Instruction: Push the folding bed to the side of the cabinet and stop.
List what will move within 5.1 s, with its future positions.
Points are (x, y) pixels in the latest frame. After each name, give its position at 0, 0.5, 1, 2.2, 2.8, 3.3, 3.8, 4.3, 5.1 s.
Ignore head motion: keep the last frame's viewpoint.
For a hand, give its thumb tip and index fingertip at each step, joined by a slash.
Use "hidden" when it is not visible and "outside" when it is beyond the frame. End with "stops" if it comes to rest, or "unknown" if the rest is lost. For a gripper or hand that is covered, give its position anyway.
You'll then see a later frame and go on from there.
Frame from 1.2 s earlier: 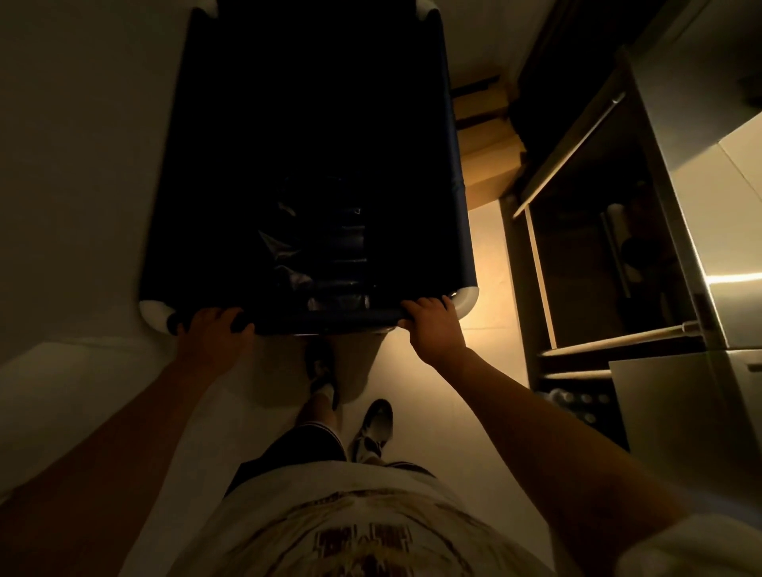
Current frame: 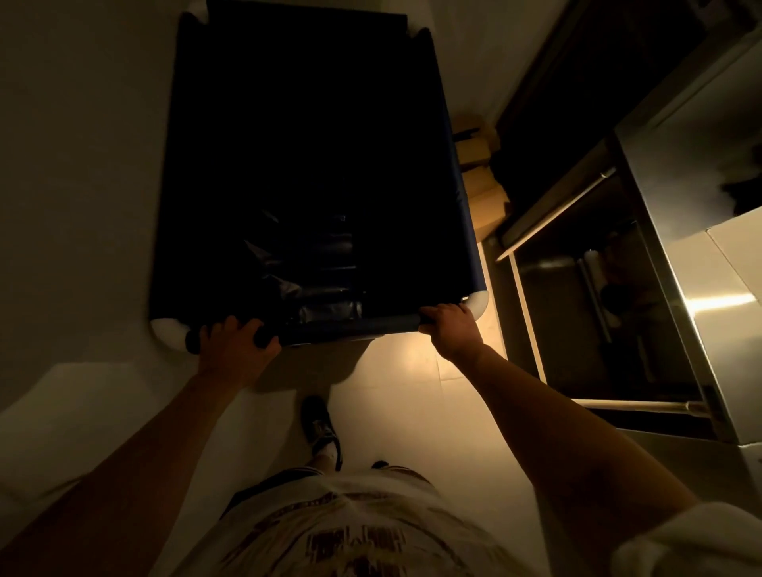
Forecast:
dark navy folding bed with white corners: (314, 167) (309, 143) (308, 112) (317, 78) (312, 76) (304, 77) stops
left hand: (274, 341)/(256, 330) (273, 311)/(256, 300) (275, 274)/(260, 266) (275, 225)/(255, 221) (275, 227)/(259, 220) (278, 227)/(266, 223) (275, 219)/(260, 221) (278, 228)/(258, 231) (275, 231)/(256, 227)
right hand: (425, 322)/(421, 309) (422, 292)/(416, 280) (416, 258)/(412, 249) (406, 219)/(403, 214) (405, 220)/(400, 213) (411, 224)/(408, 215) (407, 222)/(404, 214) (406, 231)/(405, 219) (402, 222)/(403, 216)

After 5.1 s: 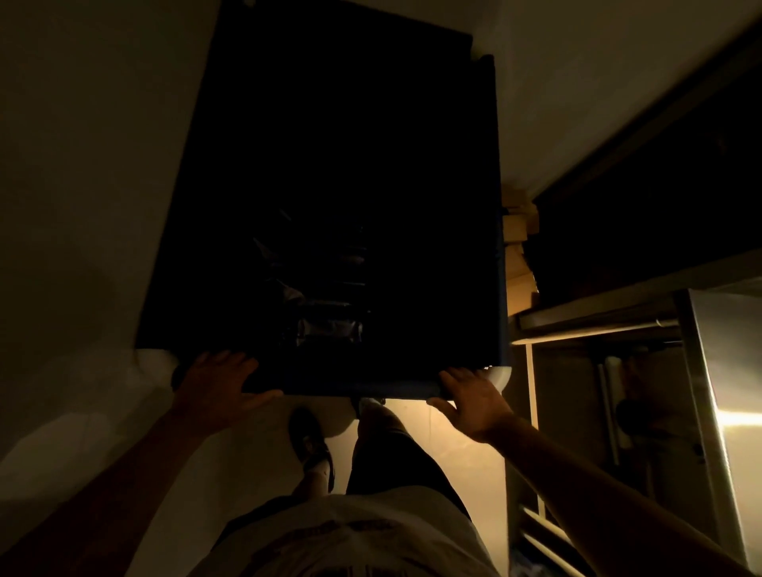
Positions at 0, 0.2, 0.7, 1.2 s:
left hand: (274, 388)/(253, 364) (278, 392)/(267, 369) stops

